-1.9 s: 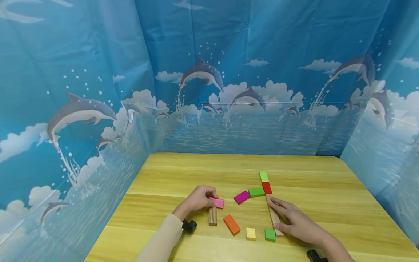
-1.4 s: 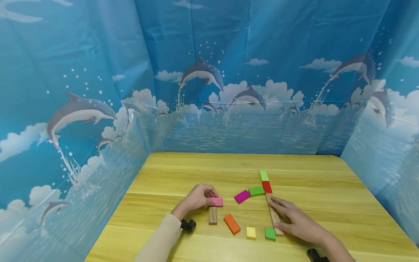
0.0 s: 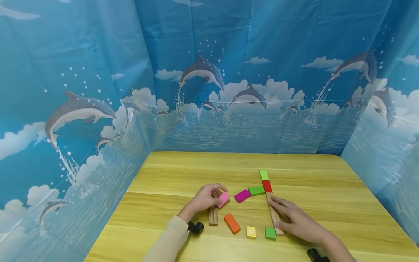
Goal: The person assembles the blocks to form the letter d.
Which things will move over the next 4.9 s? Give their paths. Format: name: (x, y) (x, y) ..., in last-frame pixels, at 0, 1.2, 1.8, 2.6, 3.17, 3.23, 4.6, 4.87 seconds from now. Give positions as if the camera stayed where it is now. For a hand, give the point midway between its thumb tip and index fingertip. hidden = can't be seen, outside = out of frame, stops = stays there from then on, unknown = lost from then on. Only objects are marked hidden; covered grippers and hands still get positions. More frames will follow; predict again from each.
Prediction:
pink rectangular block: (223, 199) (229, 202) (232, 206) stops
left hand: (234, 196) (240, 198) (244, 203) (244, 204) (243, 203) (243, 203) (236, 202) (232, 202)

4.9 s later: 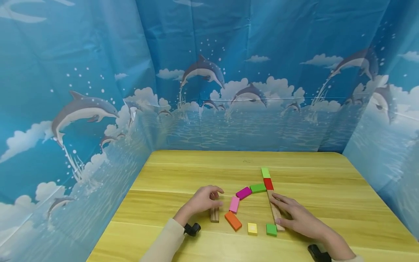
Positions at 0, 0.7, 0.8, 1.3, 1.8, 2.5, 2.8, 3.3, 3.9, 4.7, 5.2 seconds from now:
grooved wooden block: (215, 214) (215, 212) (215, 212) (217, 209) (223, 211) (230, 219) (233, 221) (234, 223) (238, 222) stops
orange rectangular block: (233, 221) (233, 221) (233, 221) (233, 221) (237, 224) (244, 234) (248, 237) stops
left hand: (233, 199) (229, 211) (228, 212) (228, 210) (233, 213) (241, 221) (244, 224) (241, 225) (244, 222) (242, 219) (243, 207)

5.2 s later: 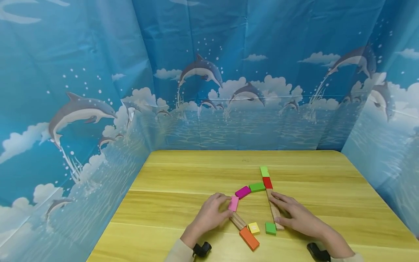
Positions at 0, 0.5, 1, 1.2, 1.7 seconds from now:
right hand: (279, 206) (280, 205) (274, 208) (268, 212) (257, 225)

